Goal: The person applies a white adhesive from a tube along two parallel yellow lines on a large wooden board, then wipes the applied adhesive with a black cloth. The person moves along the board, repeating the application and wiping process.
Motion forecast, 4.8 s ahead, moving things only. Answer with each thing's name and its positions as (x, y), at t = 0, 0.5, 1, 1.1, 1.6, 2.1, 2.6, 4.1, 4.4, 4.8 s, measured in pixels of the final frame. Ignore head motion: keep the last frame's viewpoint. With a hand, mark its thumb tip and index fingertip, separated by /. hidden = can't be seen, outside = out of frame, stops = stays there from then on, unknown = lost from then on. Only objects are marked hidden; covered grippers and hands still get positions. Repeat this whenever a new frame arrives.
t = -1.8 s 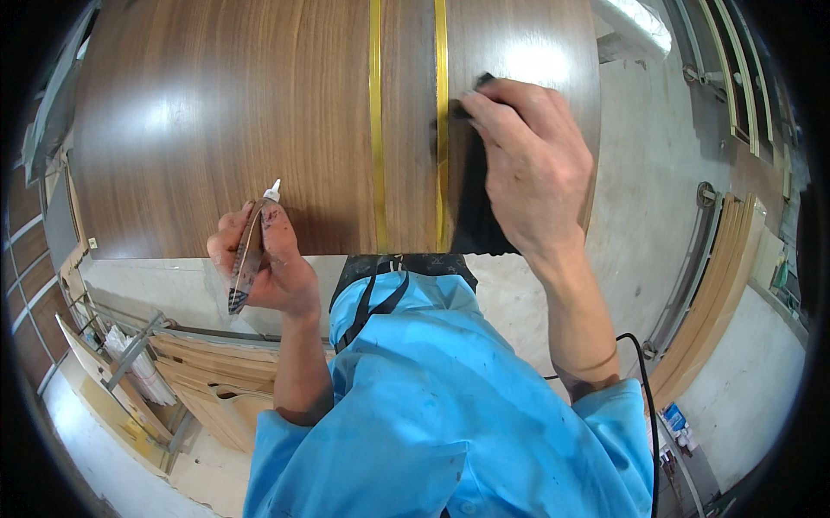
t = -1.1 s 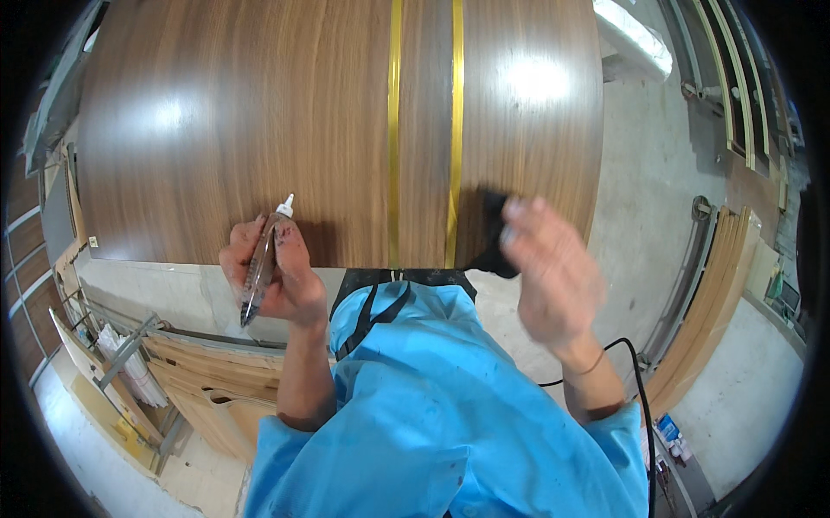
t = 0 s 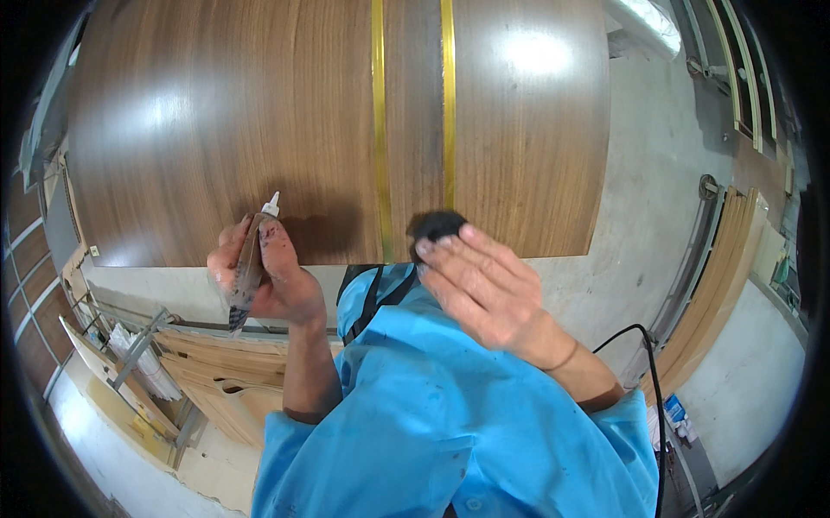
brown adhesive tube with white nozzle: (249, 265) (253, 264) (255, 258) (254, 258) (245, 253) (177, 226) (218, 6) (174, 50) (174, 67) outside
black cloth: (438, 233) (478, 229) (452, 163) (452, 144) (492, 342) (486, 64) outside outside outside hidden
left hand: (261, 227)/(246, 240) (265, 235)/(255, 242) (268, 224)/(254, 239) (269, 222)/(253, 240) (256, 220)/(250, 225) (205, 171)/(190, 194) outside (184, 12)/(198, 23) (191, 33)/(204, 45) outside
right hand: (439, 283)/(427, 269) (480, 293)/(474, 258) (425, 70)/(431, 7) (430, 30)/outside (530, 336)/(518, 326) (497, 122)/(495, 53) outside outside outside unknown

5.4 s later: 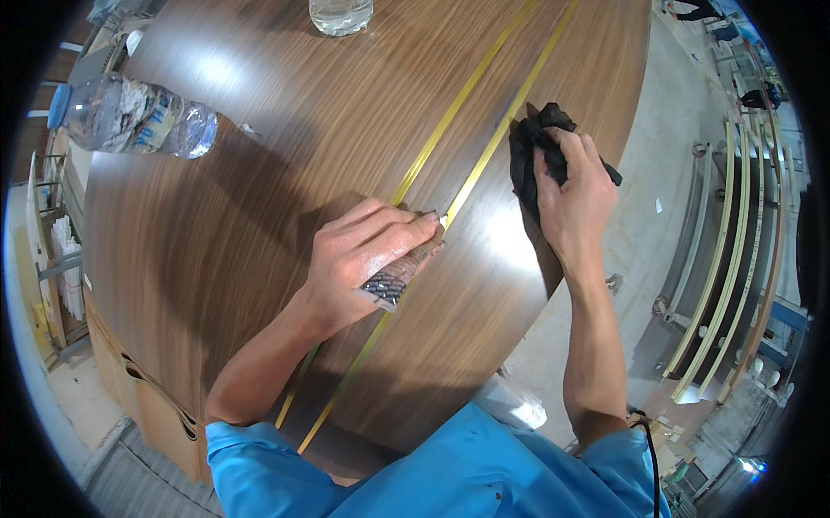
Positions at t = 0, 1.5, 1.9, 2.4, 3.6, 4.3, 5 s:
brown adhesive tube with white nozzle: (406, 265) (473, 104) (473, 104) (469, 116) (447, 157) (258, 209) (261, 202)
black cloth: (545, 155) (559, 172) (559, 168) (559, 168) (572, 169) (557, 160) (551, 152)
left hand: (431, 251)/(438, 225) (495, 113)/(497, 93) (495, 108)/(499, 88) (491, 116)/(495, 98) (476, 149)/(473, 144) (289, 187)/(282, 184) (290, 185)/(283, 176)
right hand: (541, 154)/(549, 131) (560, 178)/(573, 161) (557, 174)/(571, 157) (555, 174)/(569, 159) (555, 165)/(572, 166) (545, 155)/(507, 118) (557, 128)/(526, 89)

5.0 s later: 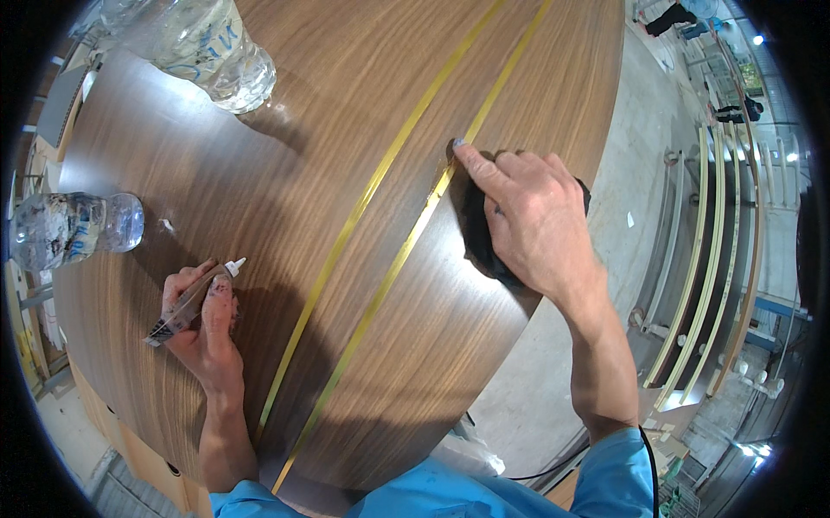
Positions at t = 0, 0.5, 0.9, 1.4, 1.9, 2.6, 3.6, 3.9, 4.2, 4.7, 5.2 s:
brown adhesive tube with white nozzle: (189, 303) (190, 301) (188, 300) (187, 298) (185, 297) (184, 295) (187, 290) (188, 292) (188, 292) (189, 285) (193, 284)
black cloth: (490, 227) (473, 265) (467, 252) (476, 153) (457, 326) (428, 254) (479, 253) (455, 292) (420, 358) (414, 350) (405, 382)
left hand: (213, 283)/(207, 273) (213, 281)/(209, 271) (213, 279)/(209, 268) (209, 276)/(208, 267) (206, 275)/(202, 264) (209, 270)/(208, 260) (212, 268)/(211, 256) (211, 271)/(215, 257) (210, 272)/(213, 259) (221, 264)/(219, 254) (224, 266)/(222, 255)
right hand: (500, 196)/(463, 152) (470, 251)/(432, 207) (495, 228)/(479, 188) (471, 193)/(453, 130) (491, 362)/(479, 315) (433, 294)/(405, 237) (495, 195)/(484, 149) (468, 252)/(440, 208) (412, 341)/(390, 312) (406, 340)/(393, 300) (394, 384)/(376, 354)

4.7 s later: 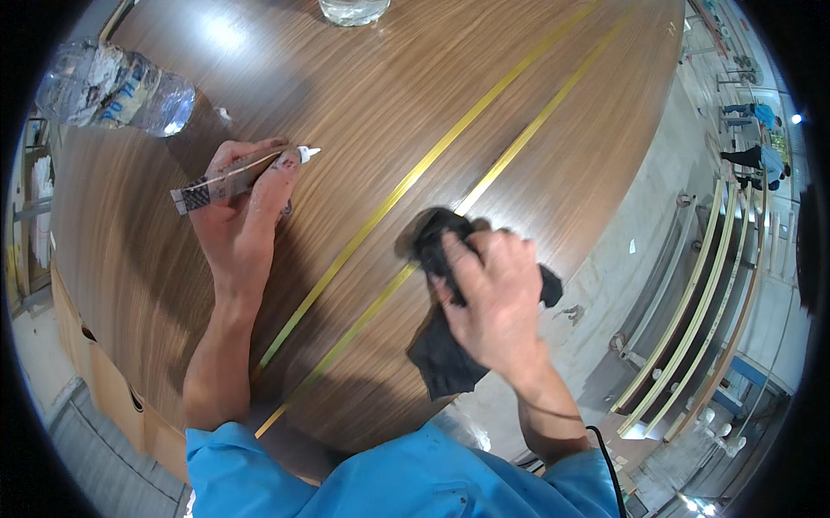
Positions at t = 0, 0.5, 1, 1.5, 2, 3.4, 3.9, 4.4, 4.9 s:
brown adhesive tube with white nozzle: (237, 179) (242, 179) (239, 183) (234, 186) (233, 187) (368, 243) (392, 232) (393, 241) (393, 243)
black cloth: (454, 298) (439, 329) (472, 303) (503, 273) (556, 220) (415, 376) stops
left hand: (284, 162)/(281, 154) (286, 166)/(285, 156) (277, 162)/(281, 150) (273, 165)/(269, 159) (270, 169)/(268, 161) (397, 250)/(393, 233) (424, 235)/(423, 218) (417, 235)/(421, 223) (417, 237)/(421, 227)
right hand: (444, 289)/(448, 242) (423, 332)/(419, 294) (452, 286)/(444, 252) (501, 237)/(486, 204) (562, 153)/(555, 120) (414, 380)/(414, 354) (407, 383)/(411, 355) stops

